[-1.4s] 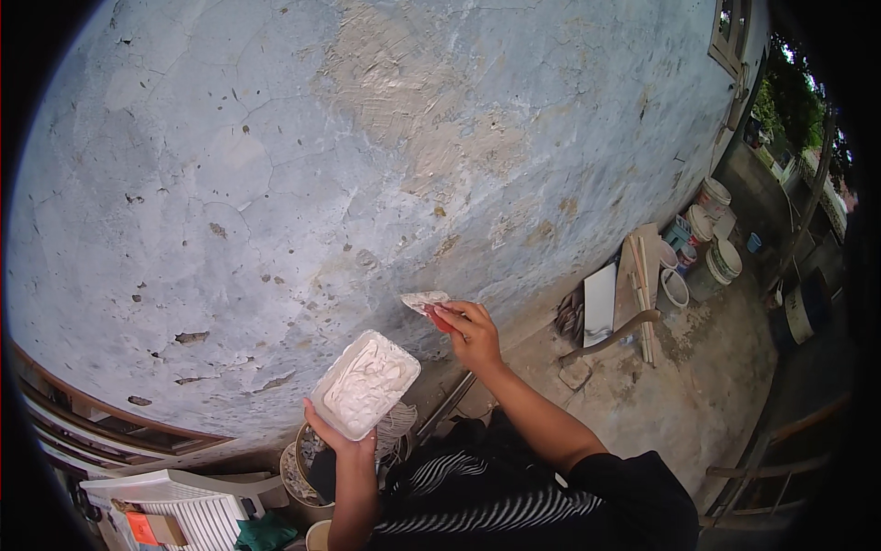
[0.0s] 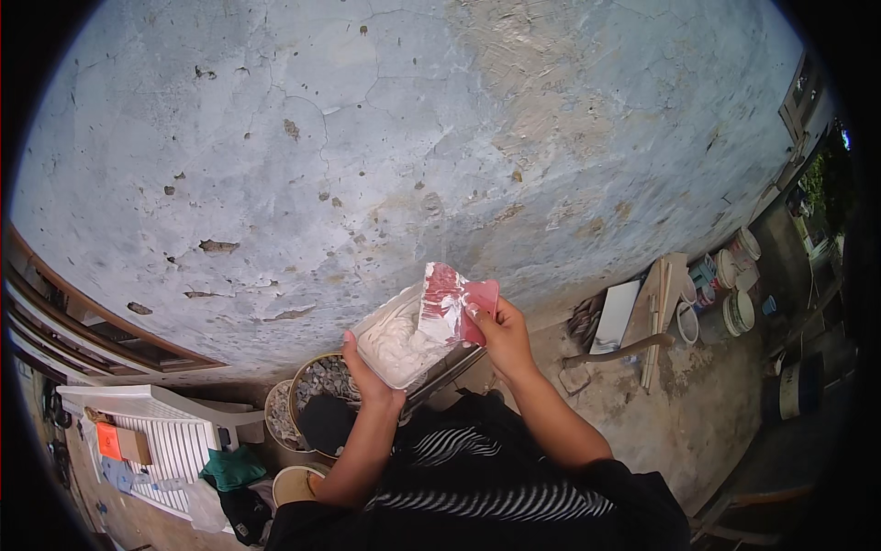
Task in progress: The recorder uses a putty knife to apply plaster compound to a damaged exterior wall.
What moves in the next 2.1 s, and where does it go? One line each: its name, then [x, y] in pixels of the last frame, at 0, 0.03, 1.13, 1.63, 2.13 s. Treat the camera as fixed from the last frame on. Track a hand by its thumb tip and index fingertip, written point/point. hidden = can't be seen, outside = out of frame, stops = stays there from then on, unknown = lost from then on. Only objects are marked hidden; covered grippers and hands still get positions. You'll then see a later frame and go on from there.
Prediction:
white plastic tub of plaster: [399, 340] [399, 340] [410, 316] [410, 316] [420, 314]
red putty knife: [456, 304] [458, 304] [544, 253] [544, 236] [549, 247]
left hand: [342, 330]/[382, 311] [342, 330]/[382, 311] [343, 316]/[386, 296] [343, 316]/[388, 296] [355, 311]/[398, 294]
right hand: [468, 309]/[462, 297] [470, 307]/[463, 295] [549, 264]/[549, 256] [546, 244]/[549, 235] [554, 256]/[553, 244]

